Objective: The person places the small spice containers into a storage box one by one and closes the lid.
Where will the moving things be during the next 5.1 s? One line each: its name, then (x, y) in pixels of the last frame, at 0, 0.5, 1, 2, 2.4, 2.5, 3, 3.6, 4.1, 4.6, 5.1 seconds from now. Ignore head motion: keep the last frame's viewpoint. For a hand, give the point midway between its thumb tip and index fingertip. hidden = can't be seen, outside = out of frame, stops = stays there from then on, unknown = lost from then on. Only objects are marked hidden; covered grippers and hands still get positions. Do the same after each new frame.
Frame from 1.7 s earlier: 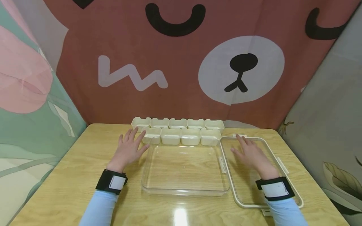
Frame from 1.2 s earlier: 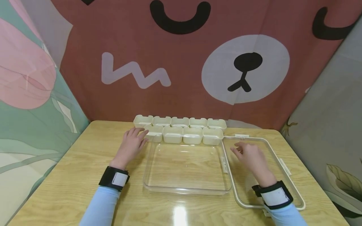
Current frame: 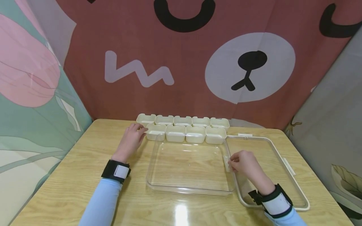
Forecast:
small cream spice container: (156, 132) (156, 132) (156, 133) (156, 133) (152, 132) (150, 130) (150, 124) (159, 130) (168, 136) (172, 143) (170, 146)
left hand: (148, 132) (150, 133) (152, 134) (151, 135) (146, 135) (145, 134) (145, 132) (154, 139) (162, 144) (166, 147) (164, 149)

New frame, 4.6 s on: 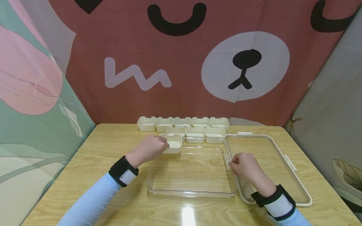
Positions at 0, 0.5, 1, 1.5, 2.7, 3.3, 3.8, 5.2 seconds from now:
left hand: (165, 148) (164, 149) (164, 150) (162, 151) (164, 151) (167, 142) (166, 130) (167, 136)

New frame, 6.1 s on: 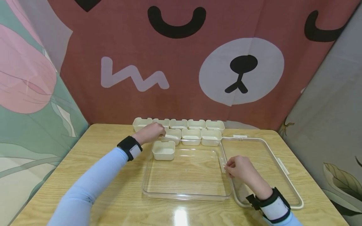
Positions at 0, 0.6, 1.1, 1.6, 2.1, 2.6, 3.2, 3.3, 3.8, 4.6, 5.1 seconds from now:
small cream spice container: (172, 137) (171, 130) (174, 129) (178, 131) (185, 135) (189, 141) (191, 146) (190, 146) (189, 148) (186, 151) (186, 151)
left hand: (162, 136) (161, 131) (165, 131) (169, 133) (174, 137) (179, 142) (181, 146) (181, 147) (179, 148) (176, 152) (177, 153)

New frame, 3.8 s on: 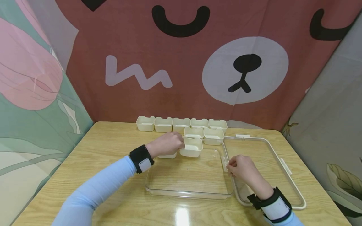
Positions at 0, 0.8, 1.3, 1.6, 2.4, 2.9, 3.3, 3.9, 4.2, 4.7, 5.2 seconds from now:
left hand: (181, 147) (179, 150) (179, 151) (179, 151) (181, 152) (181, 153) (182, 147) (186, 136) (188, 133) stops

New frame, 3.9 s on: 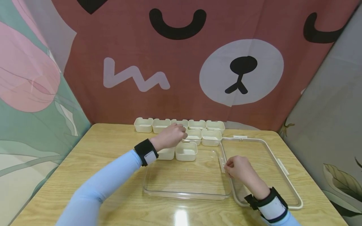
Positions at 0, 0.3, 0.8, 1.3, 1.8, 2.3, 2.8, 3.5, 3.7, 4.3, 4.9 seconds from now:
small cream spice container: (192, 136) (192, 136) (192, 136) (192, 136) (192, 136) (192, 136) (193, 136) (193, 134) (194, 132) (198, 131) (206, 136)
left hand: (184, 137) (186, 134) (187, 135) (187, 136) (188, 137) (186, 136) (184, 135) (188, 133) (188, 131) (191, 132) (197, 136)

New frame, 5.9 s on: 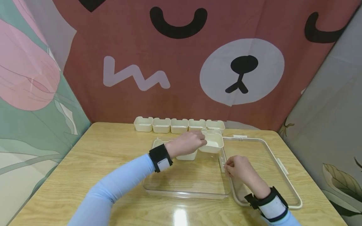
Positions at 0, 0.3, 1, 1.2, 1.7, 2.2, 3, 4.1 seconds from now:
small cream spice container: (212, 143) (211, 145) (210, 148) (211, 149) (210, 150) stops
left hand: (203, 144) (202, 145) (203, 148) (204, 148) (204, 150) (202, 151) (201, 153) (203, 155)

